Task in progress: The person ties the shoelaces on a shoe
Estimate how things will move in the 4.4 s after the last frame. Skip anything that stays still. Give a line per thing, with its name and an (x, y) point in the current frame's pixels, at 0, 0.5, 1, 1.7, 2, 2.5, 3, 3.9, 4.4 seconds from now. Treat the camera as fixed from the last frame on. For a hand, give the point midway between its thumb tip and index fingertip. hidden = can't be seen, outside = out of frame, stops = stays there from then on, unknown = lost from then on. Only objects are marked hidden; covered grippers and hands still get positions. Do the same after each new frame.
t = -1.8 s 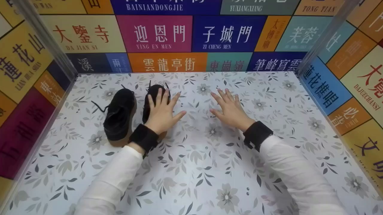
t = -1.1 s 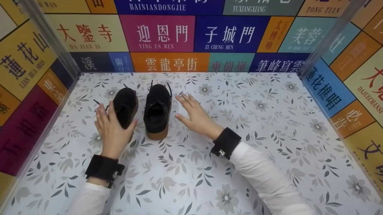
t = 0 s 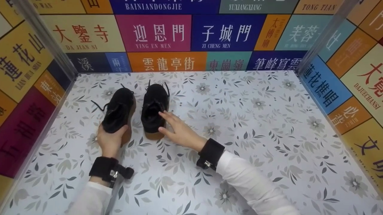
black shoe with tan sole: (119, 113) (118, 110) (119, 103) (138, 91) (156, 85) (186, 80) (202, 91) (206, 121) (201, 132)
black shoelace: (107, 106) (108, 102) (115, 93) (137, 81) (164, 73) (191, 66) (204, 76) (205, 109) (201, 123)
left hand: (121, 121) (119, 116) (118, 107) (136, 100) (153, 96) (182, 91) (206, 109) (212, 139) (207, 149)
right hand: (163, 118) (164, 118) (159, 118) (155, 109) (168, 100) (198, 100) (213, 114) (218, 142) (213, 150)

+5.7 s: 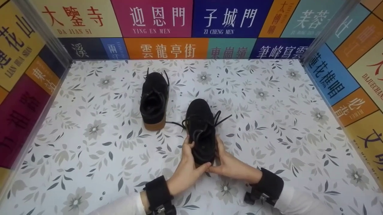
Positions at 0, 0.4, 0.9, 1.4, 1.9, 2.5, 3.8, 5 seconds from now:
black shoelace: (202, 122) (202, 122) (201, 122) (204, 120) (205, 115) (205, 108) (208, 98) (207, 103)
left hand: (205, 148) (196, 146) (196, 128) (202, 120) (203, 110) (201, 96) (220, 83) (210, 99)
right hand: (213, 148) (218, 144) (221, 126) (219, 117) (216, 110) (215, 102) (206, 105) (205, 103)

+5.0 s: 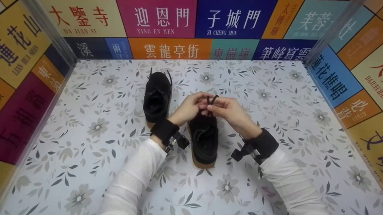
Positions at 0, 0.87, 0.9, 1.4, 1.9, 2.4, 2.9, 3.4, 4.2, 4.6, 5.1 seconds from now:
black shoelace: (209, 103) (207, 100) (207, 100) (203, 100) (201, 109) (201, 113) (200, 114) (201, 114) (203, 114) (207, 115) (210, 116)
left hand: (213, 99) (202, 91) (201, 90) (190, 97) (188, 111) (189, 119) (186, 119) (188, 119) (193, 111) (204, 113) (208, 119)

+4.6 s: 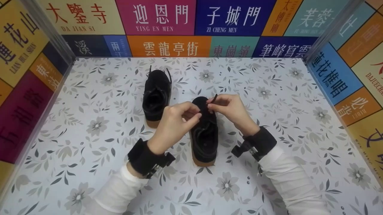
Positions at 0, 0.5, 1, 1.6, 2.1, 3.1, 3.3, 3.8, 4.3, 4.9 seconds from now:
black shoelace: (207, 113) (209, 115) (211, 116) (209, 116) (208, 116) (207, 114) (205, 114) (201, 114) (200, 116) (200, 119)
left hand: (203, 111) (208, 117) (212, 122) (212, 120) (208, 120) (207, 115) (203, 114) (189, 109) (173, 113) (164, 119)
right hand: (212, 102) (213, 101) (212, 103) (211, 105) (212, 105) (211, 104) (212, 104) (213, 104) (215, 105) (220, 109)

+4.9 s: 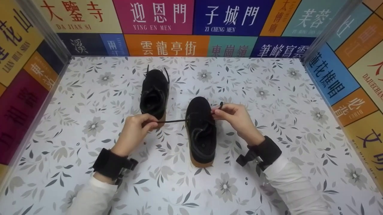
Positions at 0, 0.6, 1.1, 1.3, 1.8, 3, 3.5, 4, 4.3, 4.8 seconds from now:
left hand: (161, 119) (153, 125) (148, 129) (146, 130) (143, 130) (155, 137) (186, 125) (195, 122) (195, 121) (198, 116)
right hand: (218, 109) (227, 116) (230, 118) (231, 118) (234, 119) (227, 116) (224, 113) (222, 111) (221, 110) (220, 107)

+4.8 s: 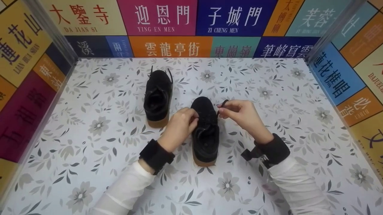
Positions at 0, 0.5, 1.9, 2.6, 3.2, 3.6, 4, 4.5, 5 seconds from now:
black shoelace: (206, 121) (210, 115) (210, 109) (210, 110) (208, 110) stops
left hand: (201, 115) (208, 112) (216, 108) (212, 107) (211, 108) (211, 109) (211, 108) (210, 107) (206, 103)
right hand: (222, 107) (218, 104) (212, 102) (212, 102) (213, 103) (213, 111) stops

